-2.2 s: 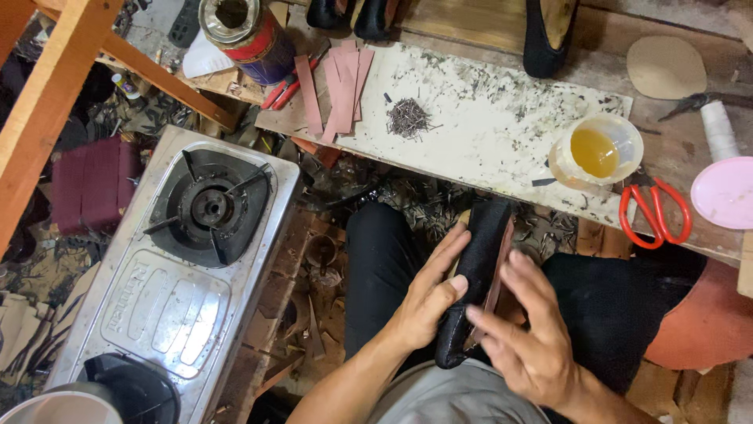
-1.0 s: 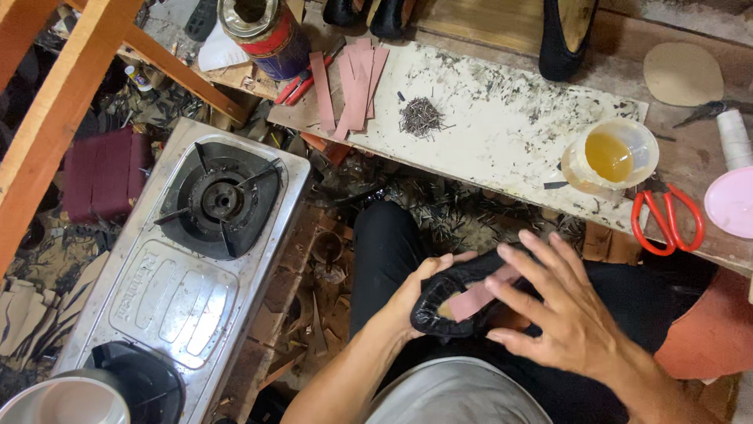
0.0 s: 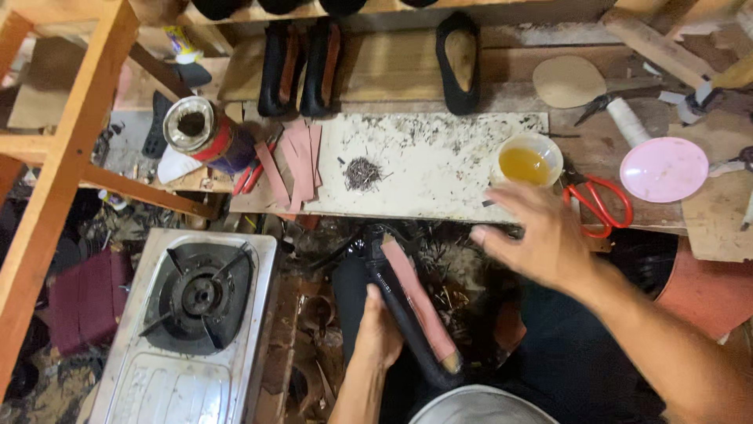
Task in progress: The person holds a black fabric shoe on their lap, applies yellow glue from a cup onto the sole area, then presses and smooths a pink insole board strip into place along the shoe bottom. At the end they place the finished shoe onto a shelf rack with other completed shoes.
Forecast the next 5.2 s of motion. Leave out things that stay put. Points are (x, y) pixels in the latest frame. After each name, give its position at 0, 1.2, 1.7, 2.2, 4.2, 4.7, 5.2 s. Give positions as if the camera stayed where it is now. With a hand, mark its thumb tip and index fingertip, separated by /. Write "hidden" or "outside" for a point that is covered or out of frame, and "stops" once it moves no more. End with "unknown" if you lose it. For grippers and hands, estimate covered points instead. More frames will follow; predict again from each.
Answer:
black fabric shoe with pink strip: (414, 306) (430, 324) (412, 305) (439, 308) (368, 69) (356, 56) (360, 68)
left hand: (374, 289)/(404, 274) (402, 271)/(445, 261) (380, 291)/(413, 288) (402, 294)/(436, 276) unknown
right hand: (479, 246)/(485, 196) (450, 317)/(439, 285) (507, 204)/(521, 173) (477, 283)/(452, 266) (376, 86)/(416, 61) (343, 68)/(392, 49) (379, 101)/(413, 48)

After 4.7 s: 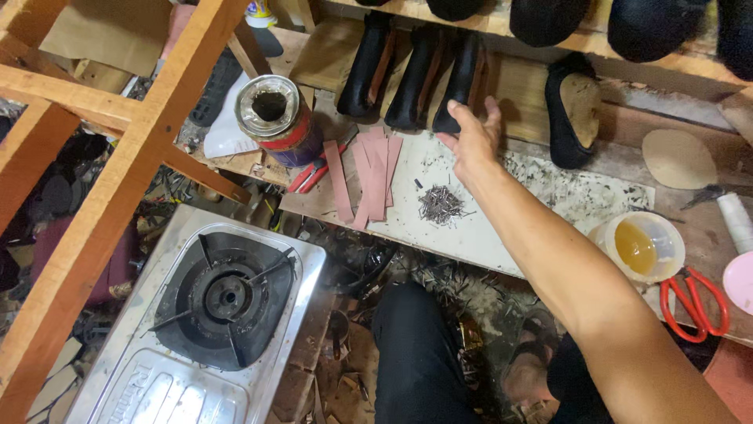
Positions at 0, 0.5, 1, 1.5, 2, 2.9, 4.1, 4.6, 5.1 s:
black fabric shoe with pink strip: (573, 111) (573, 111) (578, 115) (458, 344) (448, 377) (496, 404) (504, 403) (462, 381) (496, 394)
right hand: (445, 90)/(493, 80) (474, 136)/(523, 89) (579, 97)/(622, 59) (530, 340)/(517, 306) (596, 265)/(608, 245) (525, 388)/(512, 362) (539, 372)/(527, 352) (575, 269)/(596, 242) (559, 382)/(551, 341)

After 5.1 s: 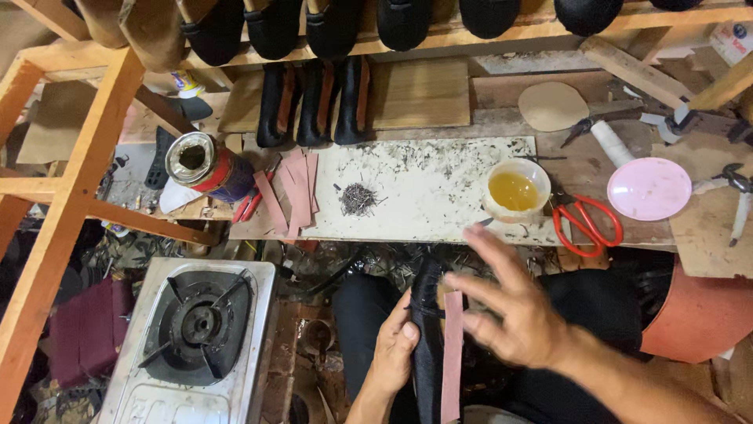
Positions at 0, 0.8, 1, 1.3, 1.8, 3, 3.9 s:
black fabric shoe with pink strip: (438, 344) (443, 348) (444, 349) (444, 350) (438, 340) (437, 322) (427, 307)
left hand: (411, 326)/(424, 284) (429, 346)/(430, 292) (431, 352)/(431, 296) (430, 354)/(432, 297) (407, 324)/(418, 287) (414, 319)/(421, 277) (399, 302)/(405, 274)
right hand: (468, 312)/(456, 280) (462, 311)/(445, 289) (474, 305)/(456, 280) (471, 304)/(457, 281) (453, 315)/(441, 294) (452, 337)/(432, 308) (444, 367)/(433, 347)

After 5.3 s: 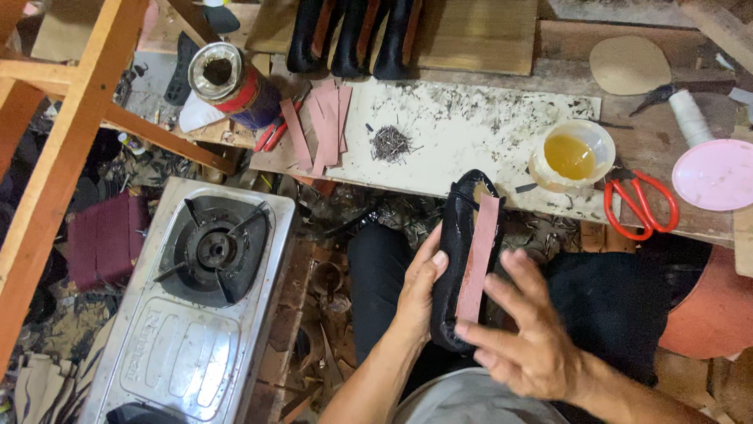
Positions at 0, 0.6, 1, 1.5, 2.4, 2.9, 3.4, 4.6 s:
black fabric shoe with pink strip: (467, 261) (473, 279) (477, 277) (466, 264) (480, 297) (426, 273) (438, 293) (468, 304)
left hand: (444, 256)/(452, 221) (457, 261)/(474, 236) (456, 259)/(477, 235) (448, 264)/(448, 225) (455, 299)/(465, 251) (382, 258)/(418, 244) (410, 278)/(449, 248) (442, 293)/(464, 252)
right hand: (476, 348)/(458, 323) (473, 353)/(456, 329) (476, 364)/(459, 340) (477, 369)/(460, 341) (511, 287)/(497, 265) (485, 342)/(512, 264) (538, 191)/(561, 157) (496, 278)/(485, 257)

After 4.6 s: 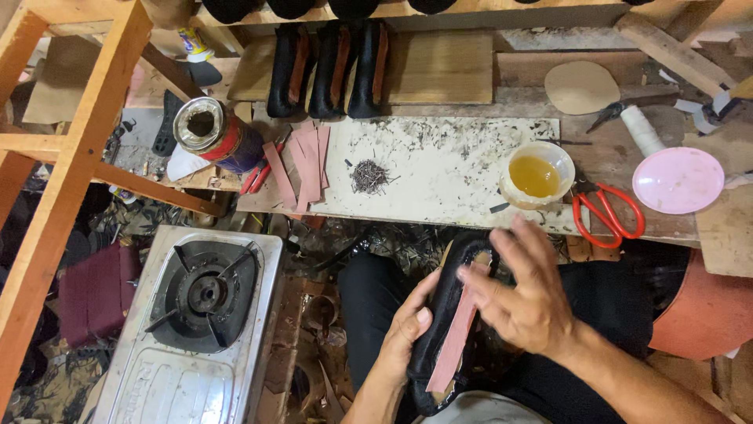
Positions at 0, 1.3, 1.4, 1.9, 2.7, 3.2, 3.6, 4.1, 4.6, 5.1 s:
black fabric shoe with pink strip: (452, 322) (434, 317) (437, 317) (440, 320) (443, 313) (428, 306) (427, 301) (447, 300) (442, 295) (431, 301)
left hand: (424, 313)/(445, 271) (402, 317)/(418, 272) (406, 320)/(421, 272) (413, 324)/(430, 272) (422, 303)/(430, 264) (401, 299)/(413, 262) (400, 303)/(404, 260) (418, 305)/(423, 256) (418, 288)/(422, 252) (398, 295)/(417, 260)
right hand: (475, 294)/(461, 274) (516, 218)/(520, 209) (496, 258)/(493, 235) (468, 276)/(459, 246) (455, 310)/(444, 293) (501, 209)/(514, 179) (509, 228)/(518, 224) (455, 326)/(438, 293) (448, 351)/(432, 327) (505, 206)/(517, 182)

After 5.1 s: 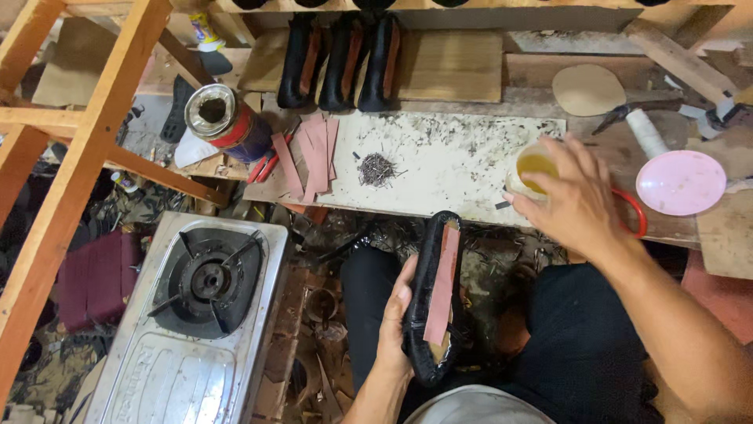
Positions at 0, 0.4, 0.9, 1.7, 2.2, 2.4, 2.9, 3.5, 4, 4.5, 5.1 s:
black fabric shoe with pink strip: (434, 297) (435, 291) (453, 288) (448, 287) (448, 287) (449, 287) (457, 294) (452, 287) (459, 295) (451, 314) (436, 297)
left hand: (403, 289)/(421, 257) (402, 287)/(421, 251) (420, 281)/(439, 250) (414, 273)/(439, 251) (414, 267)/(446, 253) (414, 268)/(446, 255) (422, 274)/(447, 264) (425, 288)/(435, 250) (424, 318)/(439, 261) (392, 308)/(443, 268) (433, 322)/(431, 301)
right hand: (510, 206)/(522, 183) (531, 195)/(539, 201) (455, 337)/(436, 308) (471, 332)/(460, 308) (531, 194)/(545, 187) (497, 254)/(496, 243) (448, 350)/(430, 330) (455, 349)/(439, 328) (467, 342)/(451, 318) (496, 306)/(490, 249) (474, 313)/(478, 246)

